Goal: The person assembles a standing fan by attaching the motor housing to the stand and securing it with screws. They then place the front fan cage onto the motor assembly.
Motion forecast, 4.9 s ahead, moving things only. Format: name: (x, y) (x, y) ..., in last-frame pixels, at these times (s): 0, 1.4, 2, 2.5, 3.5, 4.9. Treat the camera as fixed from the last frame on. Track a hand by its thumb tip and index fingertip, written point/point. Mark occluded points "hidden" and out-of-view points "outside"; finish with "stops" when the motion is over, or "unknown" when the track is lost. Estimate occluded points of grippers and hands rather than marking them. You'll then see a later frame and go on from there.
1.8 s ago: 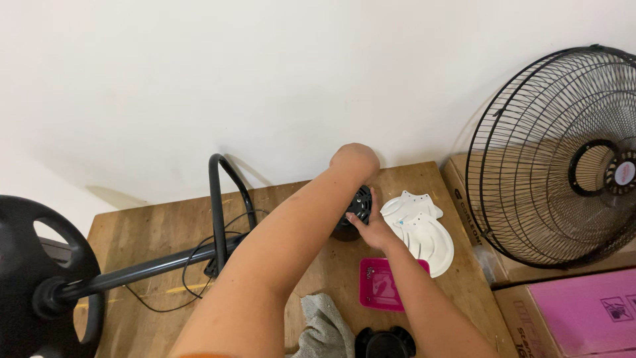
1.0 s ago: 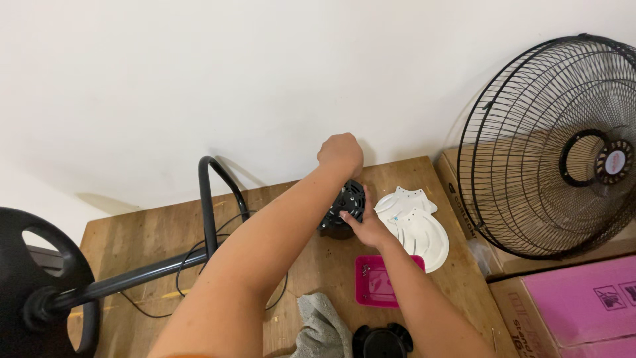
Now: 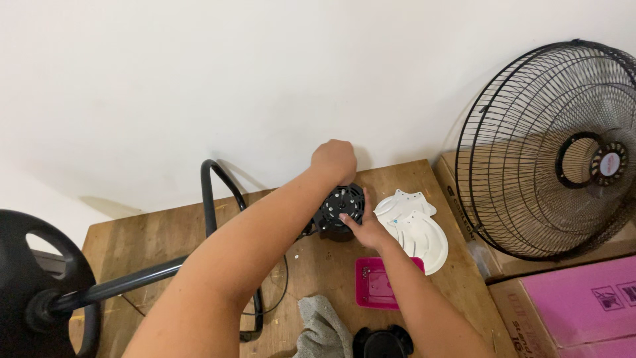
long screwdriver: hidden (360, 196) (362, 259) (360, 287) (417, 200) (393, 138)
pink plastic tray: (384, 282) (371, 294) (369, 303) stops
black wire fan cage with open center ring: (552, 154) (552, 154) (552, 154) (552, 154) (552, 154) (486, 145)
black wire fan cage with logo badge: (569, 155) (569, 155) (569, 155) (569, 155) (569, 155) (599, 168)
left hand: (343, 170)/(343, 166) (346, 208)/(348, 200) (361, 287)/(356, 283) (351, 310)/(346, 311) (419, 199)/(426, 215) (418, 119)/(419, 160)
right hand: (342, 216)/(368, 188) (370, 269)/(378, 256) outside/(363, 323) outside/(376, 325) (453, 233)/(507, 229) (522, 213)/(583, 186)

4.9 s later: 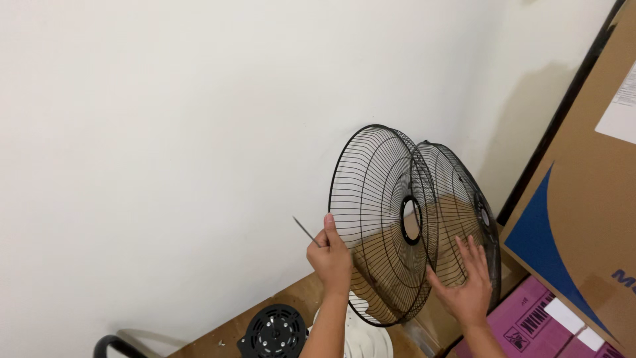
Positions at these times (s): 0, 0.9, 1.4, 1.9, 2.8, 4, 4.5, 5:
long screwdriver: (312, 237) hidden hidden hidden outside outside outside outside
black wire fan cage with open center ring: (385, 224) (328, 345) (311, 346) outside (304, 326) outside outside outside
black wire fan cage with logo badge: (460, 221) (442, 236) (442, 237) (432, 231) stops
left hand: (328, 216)/(340, 250) outside outside outside outside outside outside outside
right hand: (430, 269)/(457, 236) (410, 277)/(430, 257) (401, 284)/(427, 251) (397, 300)/(389, 301) (417, 334)/(407, 324) (389, 342)/(384, 332) (393, 341)/(387, 335) (398, 344)/(393, 338)

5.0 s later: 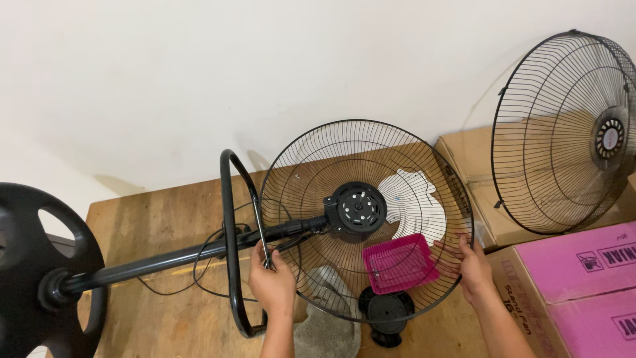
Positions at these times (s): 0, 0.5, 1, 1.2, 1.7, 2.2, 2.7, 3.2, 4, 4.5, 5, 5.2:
long screwdriver: (262, 237) (255, 240) (255, 242) (254, 253) (270, 256) (322, 251) (458, 342) (423, 305) (430, 301) (434, 321) (366, 264) (336, 239)
pink plastic tray: (399, 264) (399, 264) (399, 264) (399, 264) (406, 261) (452, 262) (470, 292) (476, 284) (475, 295) stops
left hand: (275, 253)/(262, 242) (270, 249)/(260, 240) (273, 246)/(257, 243) (282, 257)/(253, 256) (299, 269)/(274, 266) (335, 266)/(325, 262) (450, 353)/(443, 353) (430, 307)/(422, 307) (429, 309)/(418, 313) (438, 340)/(428, 329) unknown
right hand: (465, 239)/(459, 235) (458, 239)/(450, 233) (474, 239)/(451, 236) (487, 254)/(465, 250) (432, 270)/(443, 254) (486, 288)/(487, 277) (500, 319)/(499, 308) (441, 304)/(440, 297) (435, 302)/(435, 295) (468, 305)/(472, 301) (497, 256)/(496, 249) (423, 229)/(422, 223)

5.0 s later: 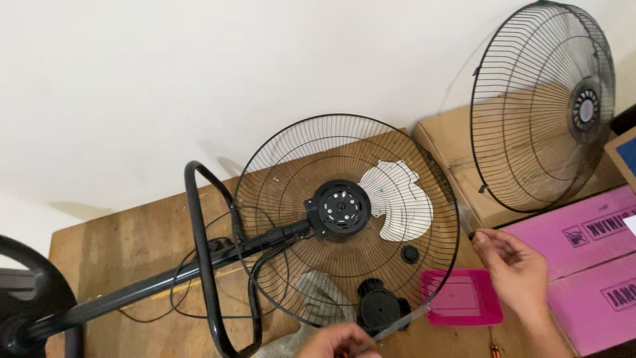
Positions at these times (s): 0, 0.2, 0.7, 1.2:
long screwdriver: (349, 264) (314, 242) (308, 191) (308, 187)
right hand: (480, 242)/(479, 234) (405, 222)/(403, 215) (360, 202)/(362, 198) (360, 197)/(360, 195)

